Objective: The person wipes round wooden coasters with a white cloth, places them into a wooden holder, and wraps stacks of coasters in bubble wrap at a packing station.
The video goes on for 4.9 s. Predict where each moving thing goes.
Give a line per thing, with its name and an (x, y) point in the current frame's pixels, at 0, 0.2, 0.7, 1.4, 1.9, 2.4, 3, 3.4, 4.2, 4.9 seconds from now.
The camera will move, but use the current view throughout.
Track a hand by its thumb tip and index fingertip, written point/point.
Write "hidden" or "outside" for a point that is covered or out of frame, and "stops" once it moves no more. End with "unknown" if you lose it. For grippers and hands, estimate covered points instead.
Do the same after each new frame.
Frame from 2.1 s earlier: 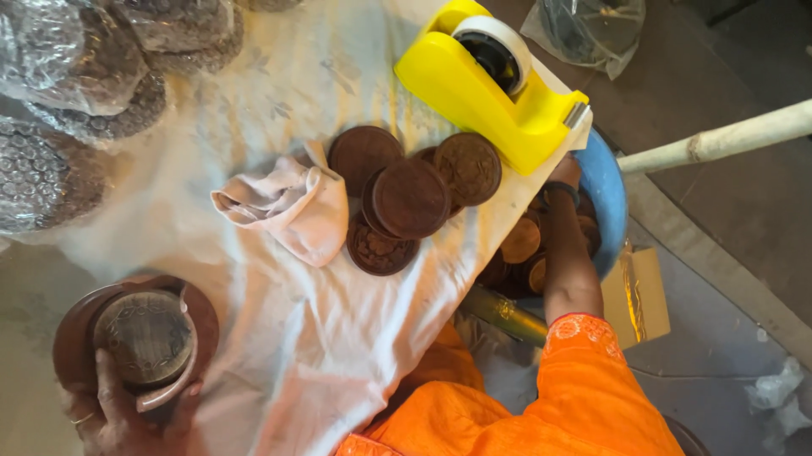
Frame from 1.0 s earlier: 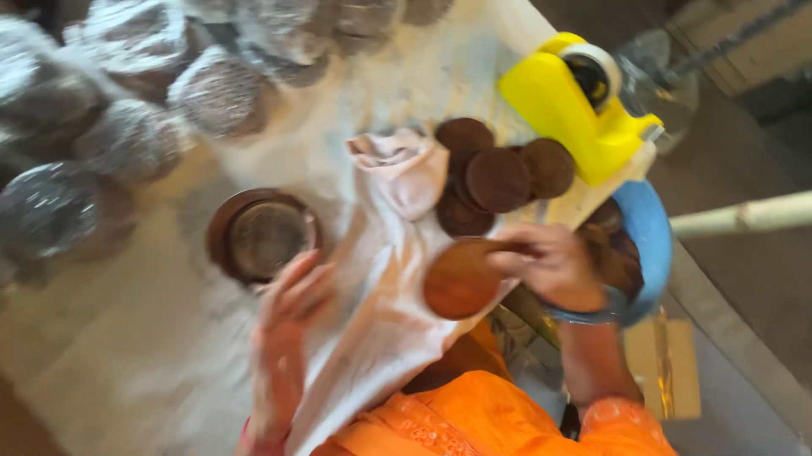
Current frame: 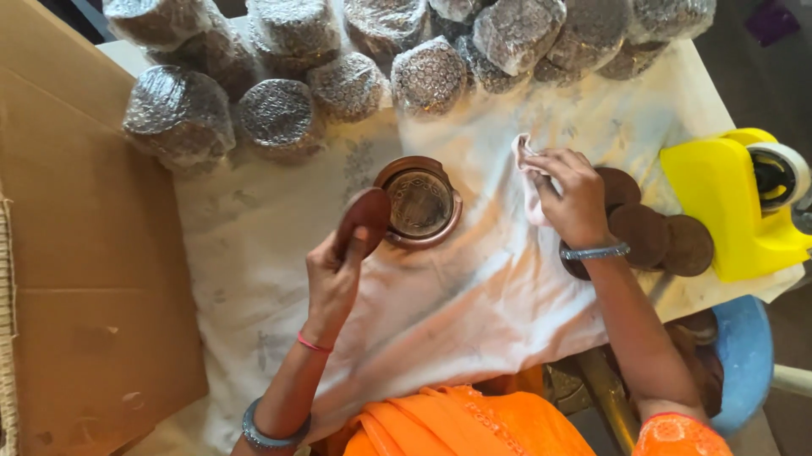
pale pinkish-white cloth: (532, 180) (483, 176) (365, 196) (428, 186) (440, 233) (521, 152) (512, 149) (466, 162) (530, 193) (537, 199)
round wooden coaster holder: (417, 201) (417, 201) (417, 201) (417, 201) (417, 201) (417, 201) (417, 201) (413, 185) (417, 188) (417, 174)
plain reddish-brown wooden coaster: (363, 224) (365, 210) (363, 235) (399, 215) (415, 201) (399, 179) (420, 191) (419, 180) (430, 181) (433, 173)
left hand: (365, 239)/(367, 217) (341, 219)/(362, 202) (331, 213)/(367, 195) (368, 196)/(385, 185) (415, 193)/(361, 151) (375, 153)/(369, 175) (408, 176)/(385, 165) (439, 235)/(385, 156) (432, 233)/(397, 166) (428, 231)/(414, 169)
right hand: (534, 179)/(526, 162) (498, 177)/(489, 163) (368, 234)/(354, 217) (425, 202)/(425, 171) (418, 230)/(413, 193) (553, 120)/(531, 125) (534, 117)/(517, 122) (470, 146)/(464, 156) (515, 219)/(542, 170) (750, 382)/(756, 384)

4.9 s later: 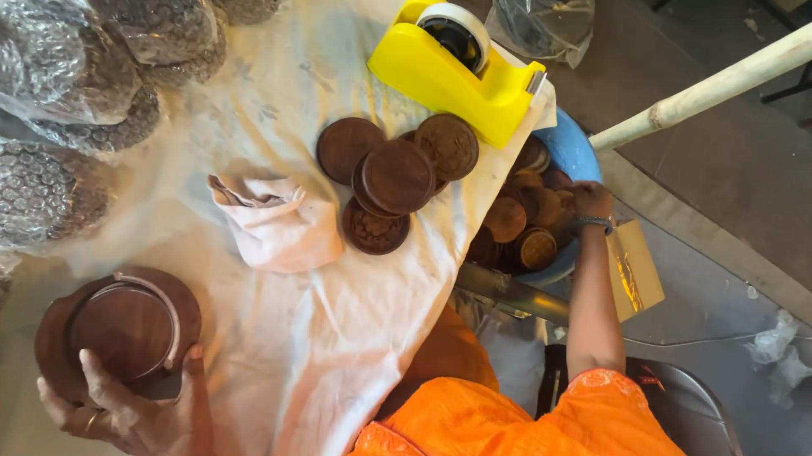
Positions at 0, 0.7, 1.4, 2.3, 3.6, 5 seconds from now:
pale pinkish-white cloth: (282, 224) (282, 224) (282, 224) (282, 224) (282, 224) (117, 360)
round wooden coaster holder: (121, 332) (108, 337) (108, 333) (113, 354) (79, 386) (79, 386)
plain reddish-brown wooden coaster: (122, 331) (114, 348) (109, 335) (139, 328) (110, 345) (110, 345)
wooden coaster with golden patterned face: hidden hidden (547, 181) (506, 260) (280, 308) (89, 383)
dark brown carved wooden coaster: hidden hidden (549, 167) (508, 235) (286, 177) (265, 177)
left hand: (201, 361)/(89, 355) (193, 369)/(90, 365) (185, 360)/(95, 366) (197, 357)/(106, 357) (244, 353)/(233, 341) outside
right hand: (574, 178)/(578, 175) (522, 154)/(542, 154) (567, 169)/(566, 173) (525, 228)/(519, 214) (261, 208)/(236, 165) (109, 443)/(77, 378)

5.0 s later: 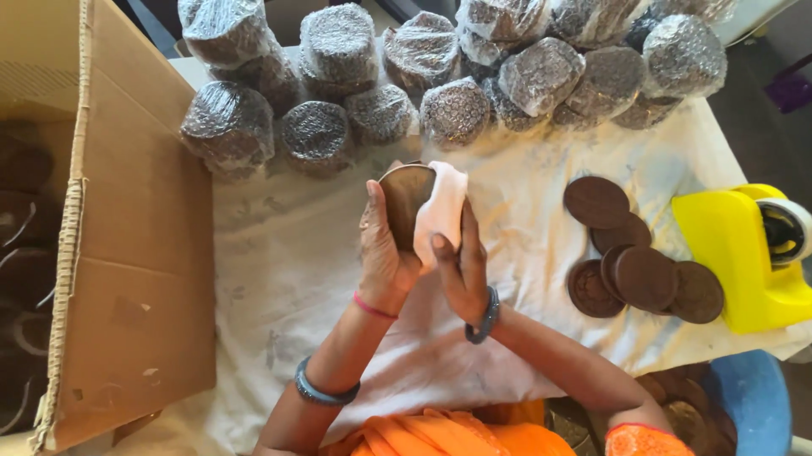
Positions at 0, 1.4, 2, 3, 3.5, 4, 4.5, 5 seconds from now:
pale pinkish-white cloth: (443, 209) (313, 232) (368, 267) (529, 200) (479, 270) (487, 210) (488, 225) (379, 220)
wooden coaster with golden patterned face: (411, 206) (299, 239) (332, 245) (430, 198) stops
dark brown carved wooden coaster: (596, 203) (596, 203) (596, 203) (596, 203) (596, 203) (617, 212) (394, 215) (352, 248)
left hand: (372, 190)/(396, 161) (251, 243)/(299, 200) (288, 230)/(310, 220) (404, 183)/(405, 170) (544, 193)/(550, 162) (593, 238)/(650, 194) (350, 192)/(407, 167) (327, 231)/(370, 197)
right hand: (442, 236)/(463, 195) (303, 273)/(291, 239) (364, 249)/(362, 249) (542, 183)/(540, 187) (485, 226)/(486, 207) (490, 218)/(500, 189) (516, 204)/(514, 214) (360, 273)/(358, 255)

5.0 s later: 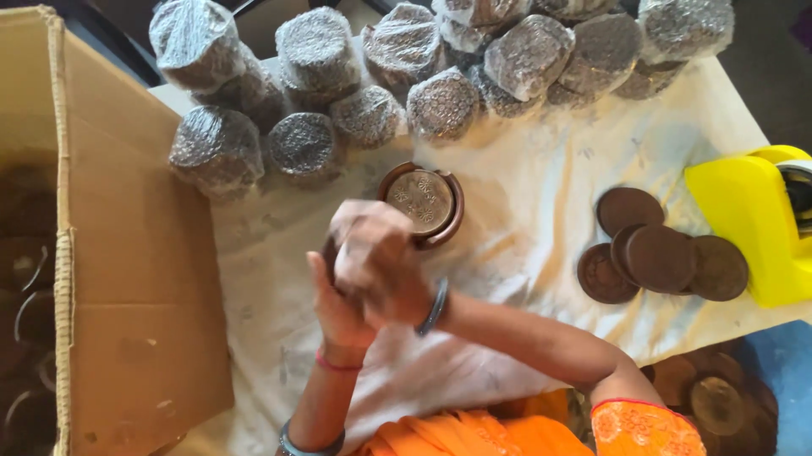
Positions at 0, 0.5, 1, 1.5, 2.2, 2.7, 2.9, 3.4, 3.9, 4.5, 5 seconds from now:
pale pinkish-white cloth: (368, 228) (380, 242) (372, 240) (375, 238) (393, 274) (421, 257) (456, 242) (518, 207) (519, 207) (498, 219) (487, 255)
round wooden coaster holder: (421, 205) (421, 205) (421, 205) (421, 205) (421, 205) (421, 205) (421, 205) (421, 205) (421, 205) (445, 212) (444, 212)
dark brown carved wooden coaster: (343, 260) (350, 255) (359, 272) (359, 272) (340, 258) (386, 239) (378, 225) (418, 197) (425, 195) (445, 204) (445, 207)
left hand: (313, 247)/(355, 207) (311, 245)/(354, 223) (315, 261)/(360, 223) (317, 255)/(365, 213) (298, 256)/(306, 226) (356, 249)/(361, 250) (341, 236)/(346, 239) (391, 195)/(391, 201) (409, 194)/(385, 169) (447, 266)/(406, 173) (446, 261)/(401, 179)
right hand: (349, 286)/(344, 269) (371, 251)/(381, 222) (371, 265)/(356, 232) (359, 263)/(354, 234) (372, 269)/(371, 241) (407, 233)/(407, 214) (436, 240)/(430, 223) (520, 173)/(521, 164) (523, 170)/(526, 162) (485, 192)/(485, 174) (474, 266)/(468, 246)

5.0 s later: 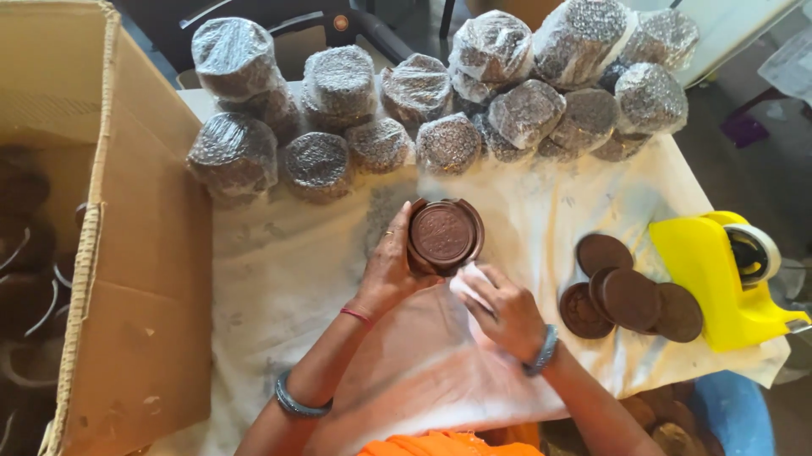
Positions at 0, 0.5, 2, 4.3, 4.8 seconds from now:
pale pinkish-white cloth: (472, 289) (536, 287) stops
left hand: (443, 282)/(409, 202) (441, 284)/(403, 203) (427, 270)/(392, 204) unknown
right hand: (471, 287)/(466, 268) (472, 255)/(482, 200) (463, 206)/(455, 197) stops

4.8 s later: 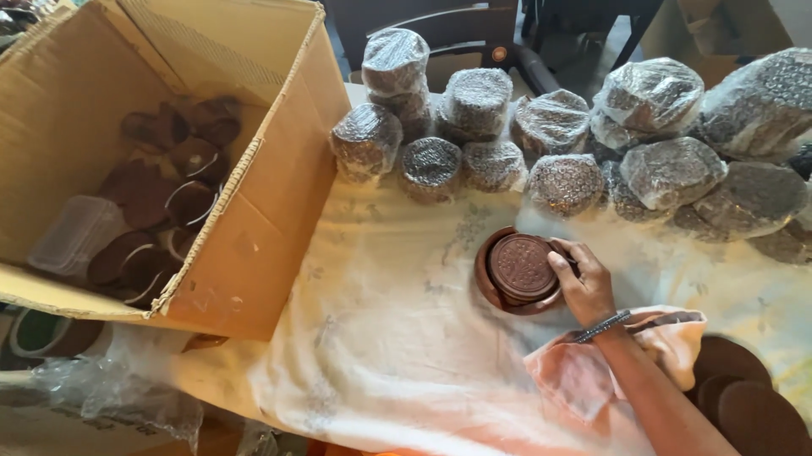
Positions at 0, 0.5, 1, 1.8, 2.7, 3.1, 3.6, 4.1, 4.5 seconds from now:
round wooden coaster holder: (520, 270) (525, 269) (531, 252) stops
dark brown carved wooden coaster: (524, 263) (527, 263) (535, 245) stops
clear bubble wrap sheet: hidden hidden (462, 260) (489, 244) (504, 195) (481, 249) (382, 233) (398, 253) (406, 265)
right hand: (554, 255)/(553, 240) (559, 251)/(559, 236) (492, 300)/(516, 255) (587, 245)/(573, 251) (617, 246)/(617, 205) (622, 280)/(605, 268) (500, 334)/(516, 280) (471, 349)/(443, 334) (466, 347)/(467, 304)

